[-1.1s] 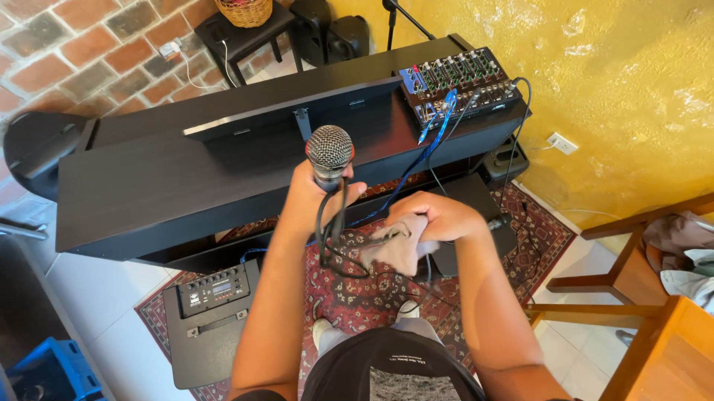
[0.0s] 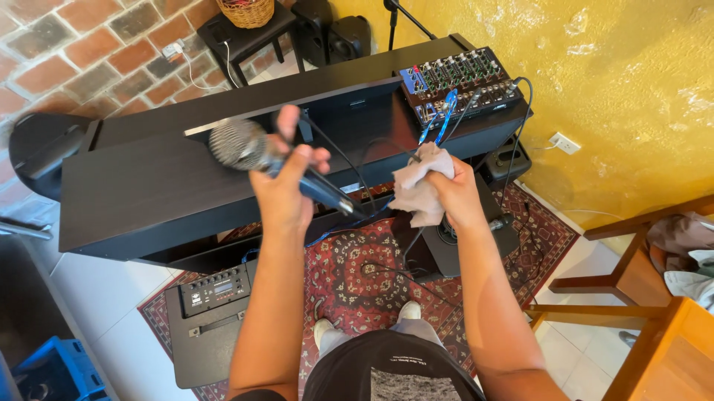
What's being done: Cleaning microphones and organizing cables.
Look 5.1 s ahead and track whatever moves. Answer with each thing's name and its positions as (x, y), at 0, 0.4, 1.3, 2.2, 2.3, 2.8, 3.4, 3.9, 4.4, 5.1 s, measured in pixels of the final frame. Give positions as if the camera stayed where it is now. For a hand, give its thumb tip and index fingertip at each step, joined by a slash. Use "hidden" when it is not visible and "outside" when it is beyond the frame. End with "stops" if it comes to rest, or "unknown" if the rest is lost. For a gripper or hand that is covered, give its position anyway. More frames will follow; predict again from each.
dark blue microphone with silver mesh head: (279, 167) (334, 173) (324, 183) (321, 177) (301, 175) (289, 180) (356, 195) (279, 164) (360, 196) (325, 178)
pale pinkish cleaning cloth: (421, 184) (405, 212) (450, 151) (386, 233) (399, 246) (423, 192) (406, 203) (414, 223) (395, 232) (414, 238)
black microphone cable: (351, 169) (383, 191) (365, 185) (357, 171) (356, 171) (362, 176) (381, 175) (352, 173) (383, 205) (370, 224)
left hand: (311, 150)/(292, 148) (361, 170)/(351, 154) (346, 172)/(342, 162) (346, 166)/(345, 166) (322, 157)/(320, 156) (310, 169)/(303, 160) (376, 182)/(376, 176) (296, 146)/(290, 144) (380, 183)/(382, 180) (346, 172)/(338, 165)
right hand: (426, 174)/(420, 160) (414, 203)/(404, 182) (467, 142)/(470, 126) (393, 233)/(372, 211) (411, 246)/(383, 229) (429, 179)/(419, 160) (408, 203)/(401, 186) (421, 210)/(409, 198) (412, 228)/(386, 214) (422, 237)/(402, 222)

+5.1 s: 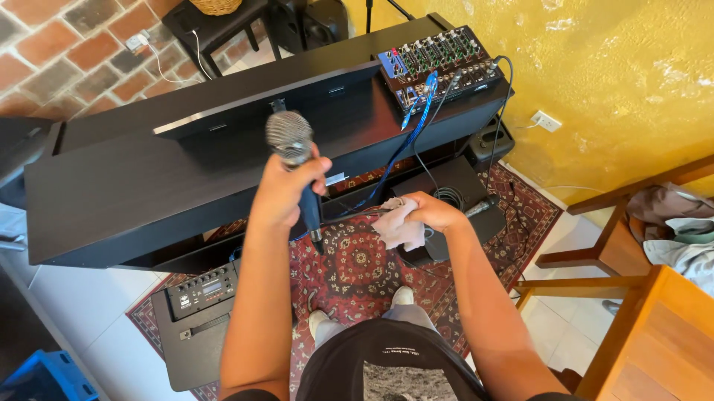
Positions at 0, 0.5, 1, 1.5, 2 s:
dark blue microphone with silver mesh head: (299, 169) (328, 166) (307, 163) (276, 173) (241, 193)
pale pinkish cleaning cloth: (398, 224) (389, 219) (395, 204) (395, 235) (401, 226)
black microphone cable: (351, 214) (342, 139) (318, 129) (296, 130) (287, 141)
left hand: (321, 162)/(311, 154) (357, 160)/(344, 146) (332, 149)/(316, 139) (304, 156)/(284, 146) (282, 186)/(262, 172)
right hand: (406, 223)/(385, 208) (394, 222)/(377, 206) (397, 205)/(385, 185) (403, 235)/(382, 221) (412, 224)/(403, 211)

